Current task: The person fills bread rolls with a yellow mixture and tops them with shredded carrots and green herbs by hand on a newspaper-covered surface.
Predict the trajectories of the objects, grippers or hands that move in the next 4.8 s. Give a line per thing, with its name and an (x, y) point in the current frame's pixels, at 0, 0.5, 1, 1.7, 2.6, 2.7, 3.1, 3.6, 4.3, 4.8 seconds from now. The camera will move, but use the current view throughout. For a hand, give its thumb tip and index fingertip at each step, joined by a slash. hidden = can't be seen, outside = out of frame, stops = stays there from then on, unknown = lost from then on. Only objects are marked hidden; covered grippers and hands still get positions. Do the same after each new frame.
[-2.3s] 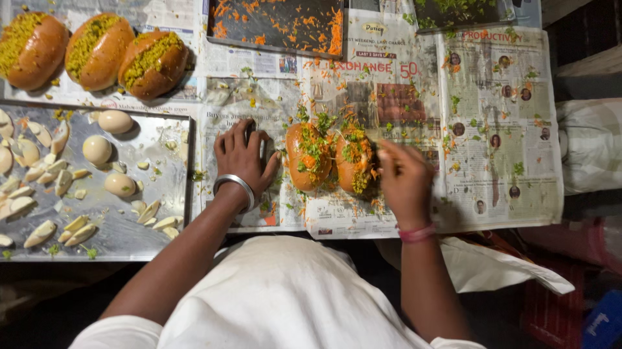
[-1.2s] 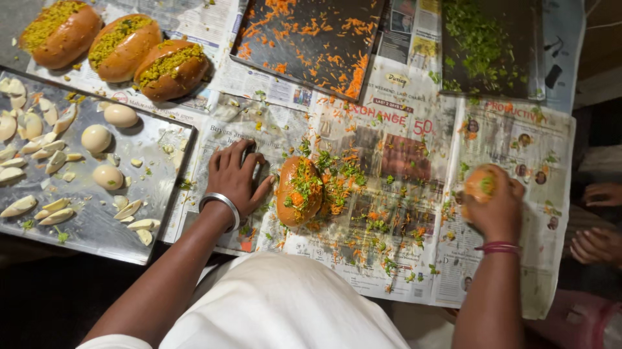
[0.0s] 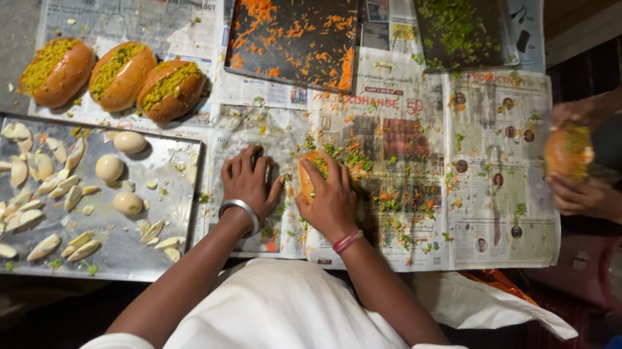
filled bread roll: (314, 176) (483, 144) (485, 146) (476, 150) (476, 150) (476, 150) (476, 150) (476, 150) hidden hidden
filled bread roll: (171, 90) (171, 90) (171, 90) (171, 90) (260, 94) (312, 111) (406, 171) (401, 178) stops
right hand: (303, 195)/(303, 161) (468, 156)/(482, 128) (466, 155)/(482, 141) (218, 139)/(186, 92) (261, 122)/(251, 70) (306, 135)/(313, 89) (388, 183)/(423, 169) (232, 174)/(226, 164) (134, 227)/(135, 225) (160, 201)/(155, 202)

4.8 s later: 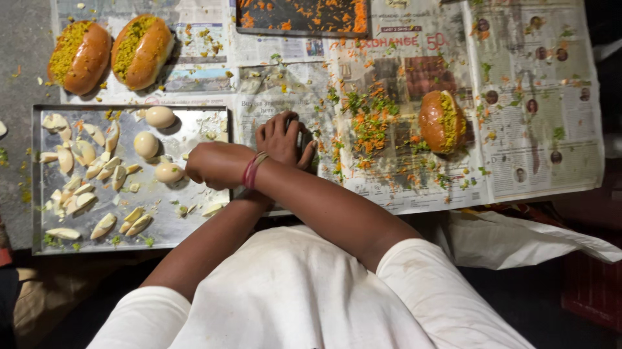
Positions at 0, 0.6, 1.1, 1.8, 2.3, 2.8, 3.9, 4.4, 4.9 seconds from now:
boiled egg slice: hidden (456, 110) (449, 118) (443, 119) (443, 119) (443, 119) (443, 119) (443, 119) hidden
bunch of mixed carrot and herb scraps: (370, 123) (370, 123) (370, 123) (370, 123) (370, 123) (370, 160) (473, 105) (444, 113) hidden
left hand: (312, 146)/(301, 129) (314, 144)/(303, 129) (314, 144)/(302, 129) (306, 144)/(292, 124) (298, 143)/(294, 126) (300, 138)/(293, 124) (301, 143)/(288, 123) stops
right hand: (209, 174)/(204, 177) (456, 115)/(461, 106) (451, 124)/(454, 120) (208, 165)/(207, 159) (353, 104)/(350, 77) (372, 169)/(363, 158) (477, 105)/(473, 95) (507, 94)/(515, 96) (418, 126)/(452, 82)

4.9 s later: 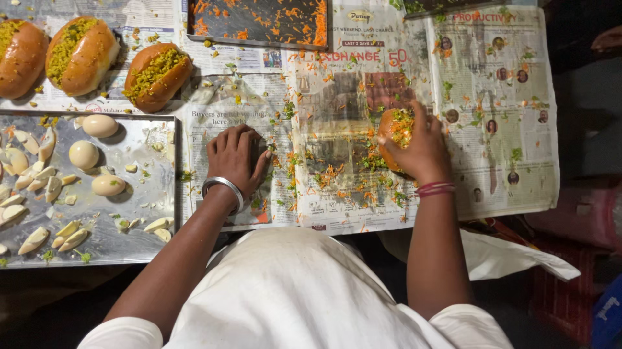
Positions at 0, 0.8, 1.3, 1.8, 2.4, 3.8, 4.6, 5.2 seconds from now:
filled bread roll: (398, 138) (480, 129) (499, 124) (486, 124) (486, 124) hidden hidden hidden
filled bread roll: (157, 77) (157, 77) (157, 77) (157, 77) (134, 85) (356, 167) stops
left hand: (266, 154)/(253, 134) (270, 158)/(257, 139) (268, 158)/(255, 140) (259, 168)/(252, 152) (261, 169)/(243, 139) (257, 170)/(239, 143) (248, 173)/(232, 146) (247, 171)/(232, 144)
right hand: (384, 142)/(417, 101) (471, 129)/(490, 100) (493, 123)/(514, 120) (198, 130)/(179, 109) (153, 91)/(100, 70) (231, 137)/(227, 120) (24, 204)/(33, 206) (12, 208)/(14, 208)

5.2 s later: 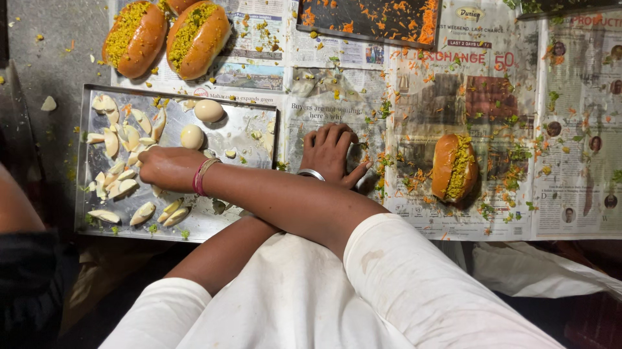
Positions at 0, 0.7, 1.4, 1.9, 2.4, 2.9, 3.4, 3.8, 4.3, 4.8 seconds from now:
boiled egg slice: hidden hidden (474, 167) (468, 184) (473, 172) (480, 177) stops
bunch of shredded carrot: hidden hidden hidden hidden hidden hidden hidden outside outside (547, 125)
left hand: (366, 166)/(352, 139) (369, 165)/(356, 140) (374, 167)/(359, 146) (376, 170)/(361, 146) (379, 171)/(363, 145) (381, 167)/(366, 145) (379, 154)/(358, 131) (381, 151)/(360, 130) (384, 153)/(364, 132) (380, 153)/(364, 134)
right hand: (157, 180)/(157, 180) (171, 184)/(163, 182) (473, 168)/(480, 145) (463, 194)/(473, 175) (468, 182)/(474, 167) (475, 140)/(473, 130) (439, 34)/(439, 27) outside outside (563, 128)/(567, 119)

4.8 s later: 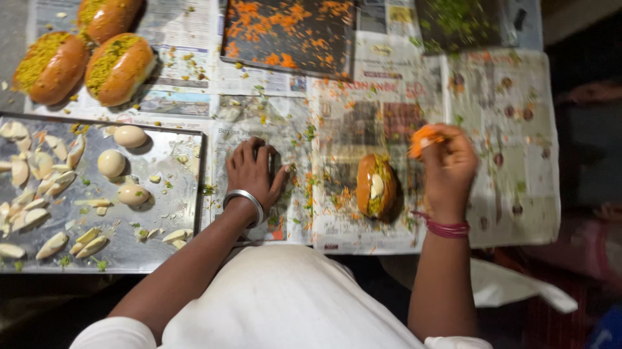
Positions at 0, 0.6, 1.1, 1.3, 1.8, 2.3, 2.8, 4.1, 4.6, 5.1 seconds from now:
filled bread roll: (376, 186) (376, 186) (376, 186) (376, 186) (376, 186) (376, 186) (376, 186) (376, 186) (376, 186) (374, 171)
bunch of shredded carrot: (425, 140) (433, 173) (387, 167) (388, 125) (385, 172) (385, 172) (385, 172) hidden hidden hidden
bunch of chopped green herbs: hidden hidden hidden hidden hidden (475, 8) (428, 145) (446, 115) hidden hidden
right hand: (426, 140)/(427, 132) (432, 174)/(431, 165) (392, 168)/(387, 155) (386, 119)/(381, 111) outside (473, 7)/outside (428, 143)/(429, 130) (452, 98)/(458, 93) (461, 4)/outside (358, 186)/(388, 144)

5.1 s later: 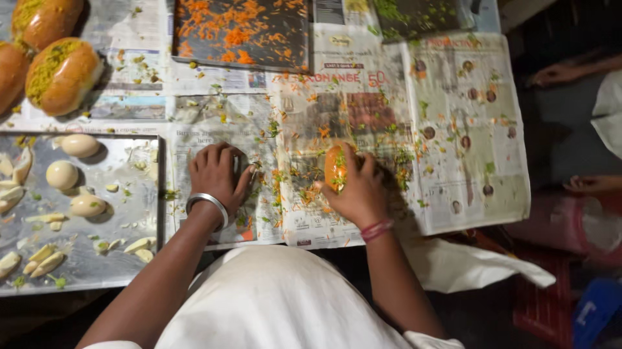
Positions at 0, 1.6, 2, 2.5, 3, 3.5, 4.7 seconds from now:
filled bread roll: (339, 170) (461, 113) (461, 113) hidden hidden hidden hidden
filled bread roll: (63, 77) (63, 77) (63, 77) (30, 91) (214, 109) (349, 182) (340, 199)
left hand: (250, 170)/(237, 153) (250, 178)/(236, 160) (238, 186)/(222, 157) (237, 190)/(228, 162) (237, 181)/(222, 162) stops
right hand: (323, 187)/(349, 143) (360, 181)/(353, 172) (127, 129)/(71, 95) (49, 93)/outside (223, 133)/(213, 89) (334, 183)/(367, 158) (257, 70)/(253, 60)

